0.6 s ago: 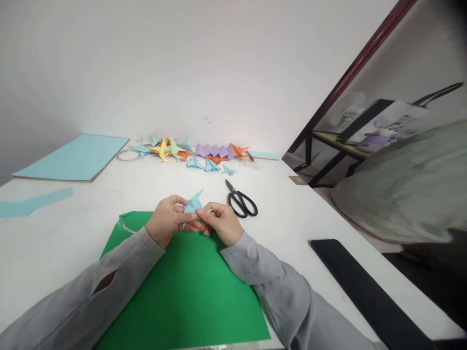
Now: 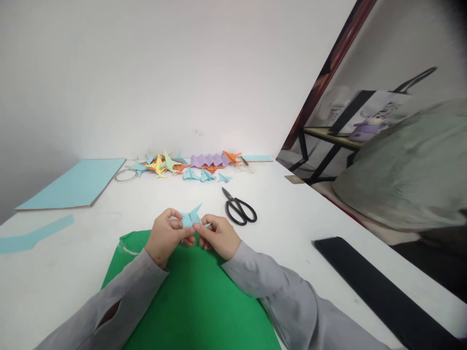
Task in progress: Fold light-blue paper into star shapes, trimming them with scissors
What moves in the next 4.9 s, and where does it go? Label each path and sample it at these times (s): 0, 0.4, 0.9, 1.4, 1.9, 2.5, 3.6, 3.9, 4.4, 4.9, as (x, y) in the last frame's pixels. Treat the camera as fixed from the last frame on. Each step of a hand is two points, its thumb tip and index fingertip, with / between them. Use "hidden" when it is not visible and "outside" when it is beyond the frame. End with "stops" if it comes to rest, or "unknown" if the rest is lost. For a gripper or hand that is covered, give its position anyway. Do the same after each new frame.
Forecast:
left hand: (200, 228)/(181, 218) (201, 229)/(183, 218) (199, 225)/(183, 218) (203, 225)/(187, 222) (202, 225)/(186, 222) (200, 225)/(187, 222) (188, 215)/(182, 207) (192, 225)/(188, 203) (196, 227)/(194, 222) (198, 223)/(194, 221)
right hand: (191, 224)/(200, 232) (195, 221)/(201, 233) (201, 212)/(202, 228) (199, 214)/(200, 234) (197, 216)/(200, 235) (196, 216)/(201, 236) (204, 220)/(200, 215) (201, 218)/(204, 213) (200, 225)/(201, 212) (197, 223)/(199, 223)

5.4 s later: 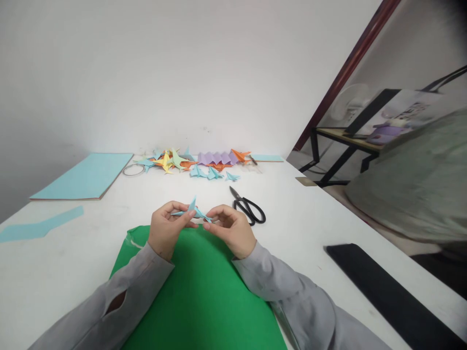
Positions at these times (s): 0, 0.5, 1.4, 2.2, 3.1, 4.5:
light-blue folded paper star: (196, 212) (197, 210) (196, 216) (193, 213) (197, 216) (202, 223)
left hand: (198, 211)/(188, 211) (202, 217)/(193, 214) (202, 219)/(195, 216) (197, 211)/(189, 210) (202, 217)/(192, 211) (204, 221)/(198, 219)
right hand: (203, 225)/(208, 217) (203, 219)/(206, 219) (200, 228)/(204, 229) (204, 215)/(206, 230) (198, 227)/(204, 229) (205, 216)/(208, 220)

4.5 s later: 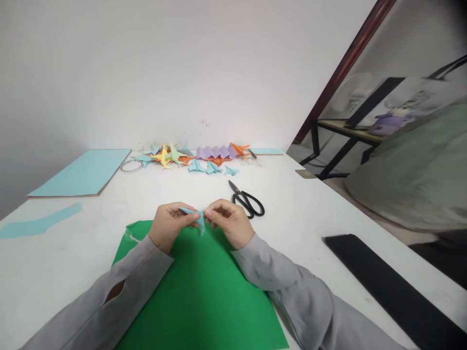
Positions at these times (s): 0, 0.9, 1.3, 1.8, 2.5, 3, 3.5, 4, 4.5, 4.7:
light-blue folded paper star: (201, 217) (198, 219) (200, 215) (196, 213) (197, 216) (199, 218) (201, 215) (200, 220) (193, 214) (190, 212)
left hand: (203, 215)/(197, 213) (183, 191)/(194, 215) (205, 217)/(199, 221) (203, 212)/(197, 217) (210, 221)/(202, 228) (203, 210)/(193, 229) (194, 197)/(191, 222) (208, 211)/(203, 238) (202, 208)/(196, 231) (195, 203)/(192, 225)
right hand: (204, 210)/(207, 214) (194, 227)/(204, 231) (197, 220)/(203, 232) (196, 222)/(203, 231) (195, 225)/(202, 239) (195, 227)/(205, 240) (200, 221)/(208, 235) (198, 226)/(206, 243) (198, 220)/(206, 238) (199, 219)/(207, 238)

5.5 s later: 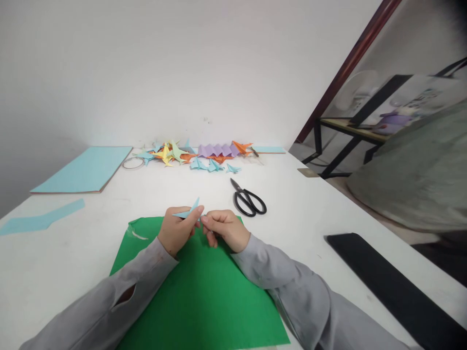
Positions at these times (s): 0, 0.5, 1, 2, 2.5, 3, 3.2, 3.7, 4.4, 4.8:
light-blue folded paper star: (193, 212) (198, 213) (199, 213) (203, 216) (205, 215) (209, 206) (208, 209) (201, 208) (200, 208) (197, 207)
left hand: (203, 206)/(197, 228) (208, 209)/(201, 231) (207, 207)/(196, 230) (211, 215)/(202, 233) (208, 210)/(195, 226) (186, 191)/(184, 207) (202, 203)/(200, 207) (205, 210)/(199, 208) (199, 204)/(193, 204) (199, 206)/(193, 204)
right hand: (200, 216)/(205, 232) (200, 218)/(209, 238) (201, 216)/(208, 237) (198, 224)/(208, 243) (200, 219)/(207, 238) (205, 209)/(211, 229) (203, 212)/(210, 231) (199, 218)/(207, 234) (207, 204)/(207, 228) (203, 211)/(207, 230)

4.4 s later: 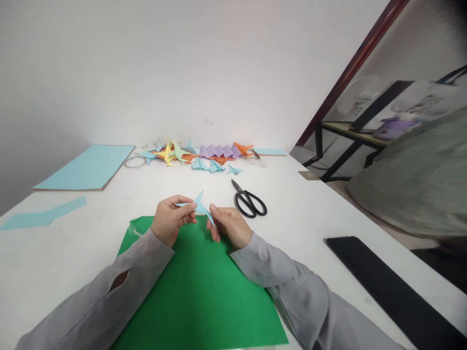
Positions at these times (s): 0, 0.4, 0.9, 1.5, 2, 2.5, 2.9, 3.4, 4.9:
left hand: (200, 203)/(194, 204) (201, 205)/(194, 204) (206, 211)/(201, 209) (206, 213)/(206, 202) (204, 209)/(197, 201) (207, 217)/(204, 214) (208, 213)/(203, 210) stops
right hand: (208, 204)/(207, 228) (204, 211)/(208, 229) (204, 212)/(210, 220) (207, 209)/(207, 208) (206, 212)/(211, 200) (205, 216)/(207, 204) (208, 212)/(207, 204) (206, 215)/(206, 213) (208, 215)/(208, 206)

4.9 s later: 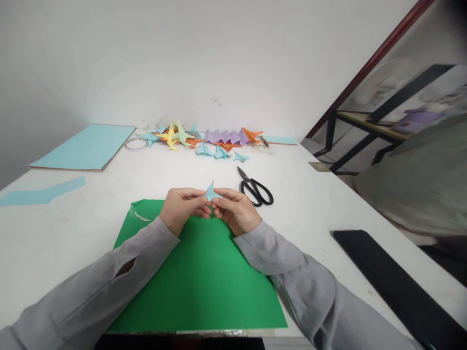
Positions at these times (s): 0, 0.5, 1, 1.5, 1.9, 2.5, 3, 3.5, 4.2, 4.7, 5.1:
left hand: (212, 199)/(208, 196) (210, 197)/(208, 196) (215, 199)/(210, 197) (206, 199)/(212, 194) (211, 199)/(211, 198) (216, 200)/(215, 204) (215, 201)/(211, 196) (216, 204)/(210, 196) (219, 201)/(210, 205) (215, 204)/(205, 210) (212, 200)/(204, 206)
right hand: (213, 201)/(212, 192) (215, 198)/(211, 190) (215, 200)/(211, 192) (218, 198)/(213, 193) (218, 200)/(212, 195) (217, 200)/(212, 198) (212, 200)/(214, 198) (212, 196)/(212, 206) (213, 195)/(211, 214) (209, 202)/(207, 218) (209, 200)/(206, 210)

